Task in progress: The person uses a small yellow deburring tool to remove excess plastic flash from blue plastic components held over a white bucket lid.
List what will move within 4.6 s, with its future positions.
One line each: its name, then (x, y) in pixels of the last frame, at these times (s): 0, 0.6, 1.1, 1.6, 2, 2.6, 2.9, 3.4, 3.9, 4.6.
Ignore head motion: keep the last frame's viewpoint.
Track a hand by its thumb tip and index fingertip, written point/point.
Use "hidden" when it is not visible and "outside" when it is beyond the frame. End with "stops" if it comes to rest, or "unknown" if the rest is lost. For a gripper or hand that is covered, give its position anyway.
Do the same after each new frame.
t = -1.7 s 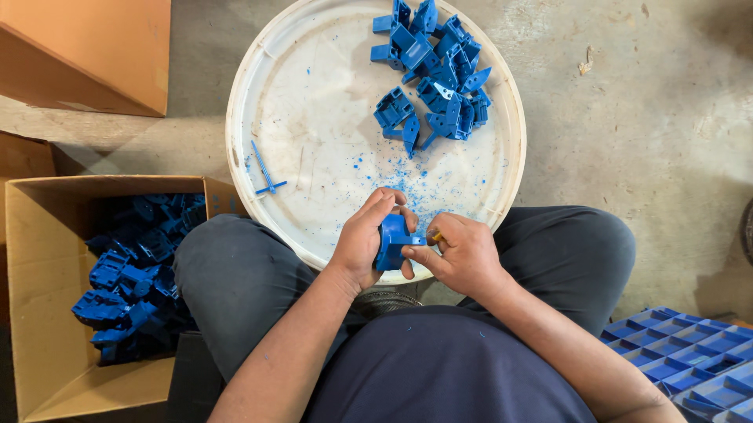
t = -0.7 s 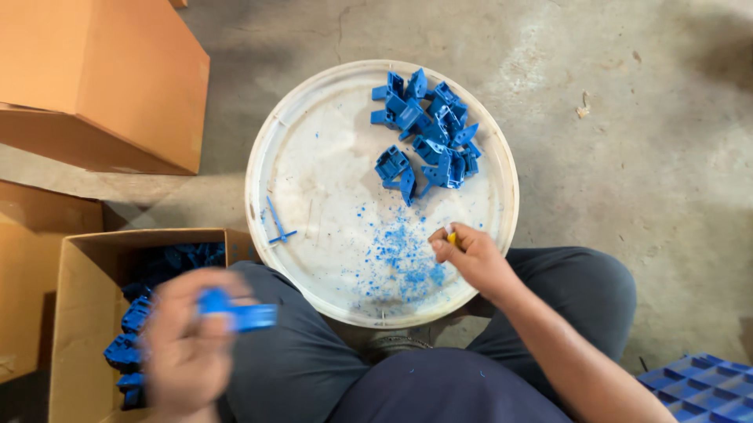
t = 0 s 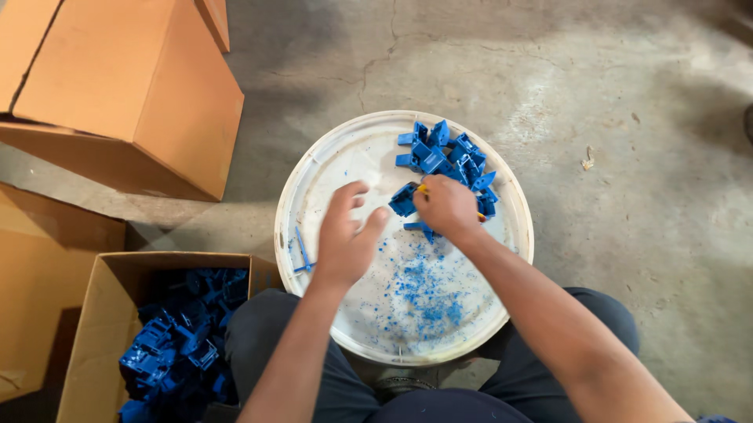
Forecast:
yellow deburring tool: (422, 189) (431, 204) (433, 220) (428, 226) (424, 229) (423, 239) (422, 246) (431, 228) (434, 220) (432, 221)
blue plastic component: (406, 199) (413, 206) (408, 209) (413, 218) (412, 221) (410, 222) (408, 220) (409, 212) (416, 211) (416, 212)
left hand: (384, 213)/(367, 184) (403, 210)/(407, 210) (395, 190)/(397, 192) (399, 203)/(402, 197) (400, 203)/(403, 198) (399, 205)/(401, 202) (397, 203)/(399, 199) (392, 198)/(401, 210) (398, 197)/(403, 219) (399, 197)/(401, 221)
right hand: (417, 191)/(425, 191) (426, 212)/(419, 211) (415, 244)/(420, 217) (403, 262)/(421, 228) (398, 261)/(425, 233) (398, 259)/(426, 245) (395, 255)/(429, 253) (412, 238)/(427, 243) (409, 235)/(428, 226) (403, 248)/(427, 226)

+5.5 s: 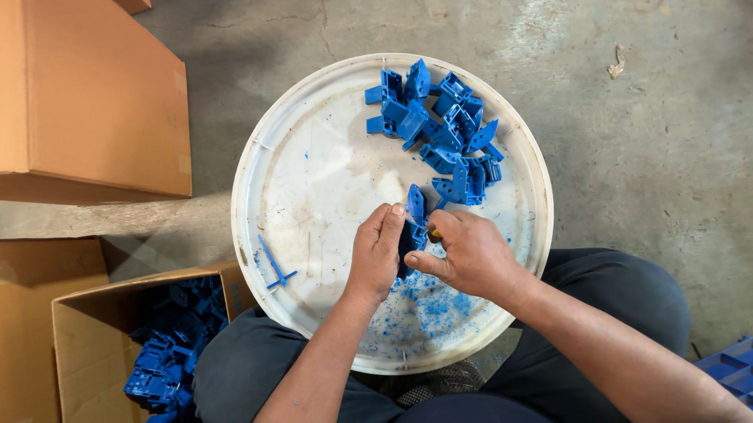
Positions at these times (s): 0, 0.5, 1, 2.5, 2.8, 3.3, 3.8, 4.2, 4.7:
blue plastic component: (409, 244) (411, 244) (404, 237) (399, 218) (402, 220) (403, 219) (404, 220) (403, 220) (402, 241)
left hand: (397, 206)/(402, 237) (402, 206)/(402, 234) (381, 201)/(388, 229) (394, 217)/(392, 216) (399, 222)/(397, 217) (399, 222)/(396, 216) (399, 221)/(398, 216) (397, 211)/(397, 217) (391, 204)/(398, 225)
right hand: (406, 262)/(435, 236) (404, 260)/(432, 244) (409, 256)/(430, 239) (400, 249)/(427, 239) (402, 248)/(434, 242) (403, 247)/(432, 238) (405, 245)/(438, 246) (404, 247)/(440, 248) (399, 288)/(422, 231)

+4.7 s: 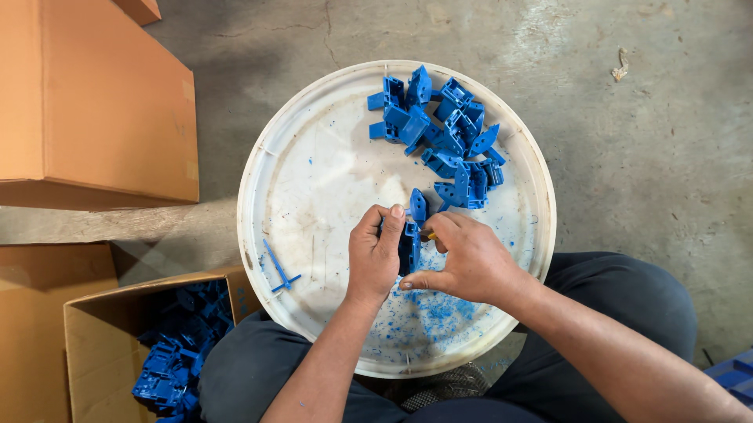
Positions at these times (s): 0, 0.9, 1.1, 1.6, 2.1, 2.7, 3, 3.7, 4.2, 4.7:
yellow deburring tool: (432, 235) (430, 237) (430, 242) (435, 244) (437, 238) (434, 239) (433, 246) (434, 245) (434, 253) (439, 242)
blue plastic component: (408, 246) (409, 245) (411, 246) (418, 233) (420, 231) (414, 233) (414, 232) (414, 233) (413, 232) (400, 225)
left hand: (398, 209)/(405, 230) (401, 209)/(402, 233) (403, 209)/(403, 234) (408, 201)/(406, 224) (410, 207)/(407, 229) (405, 201)/(406, 226) (404, 201)/(404, 226) (403, 201)/(406, 226) (399, 199)/(403, 224) (370, 200)/(381, 208)
right hand: (406, 291)/(428, 235) (405, 287)/(435, 243) (404, 285)/(432, 240) (409, 267)/(430, 240) (415, 273)/(436, 240) (407, 272)/(437, 243) (406, 271)/(435, 246) (406, 274)/(435, 247) (410, 273)/(435, 254) (408, 261)/(440, 251)

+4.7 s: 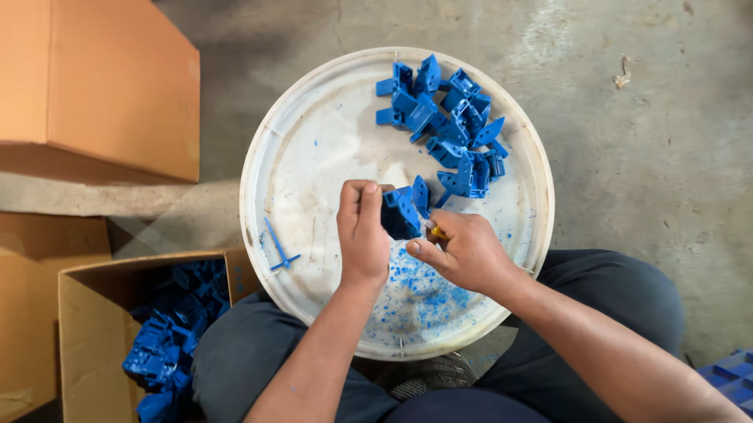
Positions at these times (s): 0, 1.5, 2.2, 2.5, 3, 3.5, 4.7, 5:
blue plastic component: (400, 213) (418, 238) (398, 212) (406, 214) (407, 213) (408, 209) (412, 223) (413, 222)
left hand: (371, 185)/(381, 194) (413, 196)/(414, 215) (386, 175)/(390, 193) (397, 178)/(392, 194) (400, 179)/(395, 197) (403, 181)/(395, 202) (423, 191)/(403, 211) (419, 188)/(406, 206)
right hand: (406, 249)/(438, 242) (434, 209)/(440, 210) (420, 245)/(430, 214) (407, 247)/(426, 217) (409, 246)/(430, 218) (414, 244)/(430, 215) (412, 260)/(444, 240) (409, 259)/(441, 238)

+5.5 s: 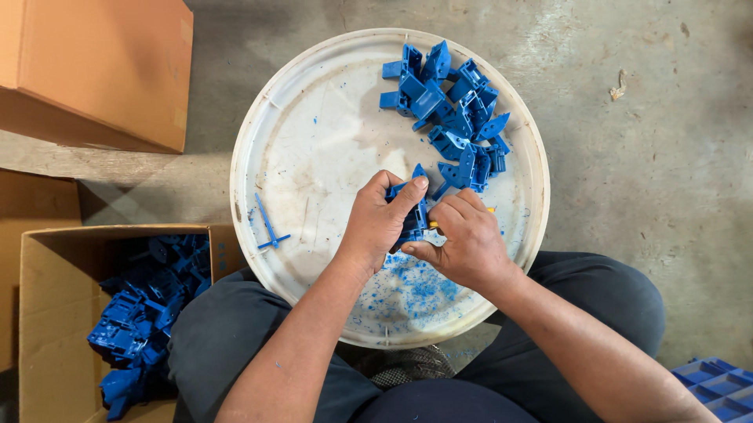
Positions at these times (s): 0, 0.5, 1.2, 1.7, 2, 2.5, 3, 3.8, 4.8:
yellow deburring tool: (434, 224) (434, 240) (450, 208) (441, 220) (437, 221) (433, 226) (432, 236) (434, 228) (432, 244)
left hand: (422, 181)/(411, 197) (420, 184)/(410, 201) (407, 189)/(406, 182) (413, 178)/(410, 187) (418, 183)/(412, 190) (422, 184)/(414, 191) (420, 182)/(414, 190) stops
right hand: (401, 252)/(436, 225) (404, 255)/(441, 242) (426, 212)/(431, 210) (405, 262)/(431, 217) (403, 266)/(430, 224) (402, 262)/(435, 229) (403, 255)/(436, 243) (400, 258)/(435, 231) (403, 253)/(438, 249)

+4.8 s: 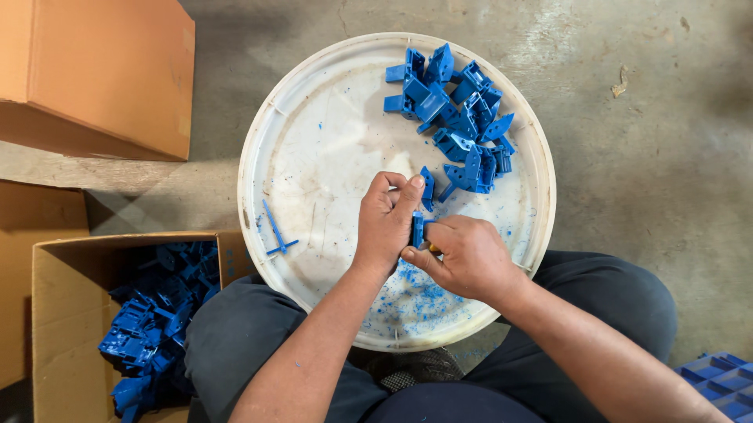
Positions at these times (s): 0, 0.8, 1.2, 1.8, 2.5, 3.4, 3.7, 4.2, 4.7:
yellow deburring tool: (433, 247) (435, 245) (439, 238) (450, 214) (451, 213) (445, 220) (443, 224) (441, 235) (447, 221)
blue plastic component: (418, 229) (417, 230) (418, 224) (420, 222) (420, 224) (425, 218) (426, 221) (426, 221) (410, 208)
left hand: (418, 180)/(411, 192) (417, 180)/(408, 190) (413, 180)/(402, 188) (407, 183)/(420, 210) (406, 184)/(421, 213) (415, 183)/(415, 219) (417, 184)/(415, 223) (419, 185)/(410, 220) (413, 193)/(411, 203)
right hand: (404, 257)/(439, 252) (403, 259)/(441, 250) (410, 247)/(444, 245) (418, 247)/(443, 215) (411, 256)/(445, 217) (408, 260)/(448, 227) (406, 259)/(446, 229) (413, 248)/(439, 243) (415, 236)/(442, 232)

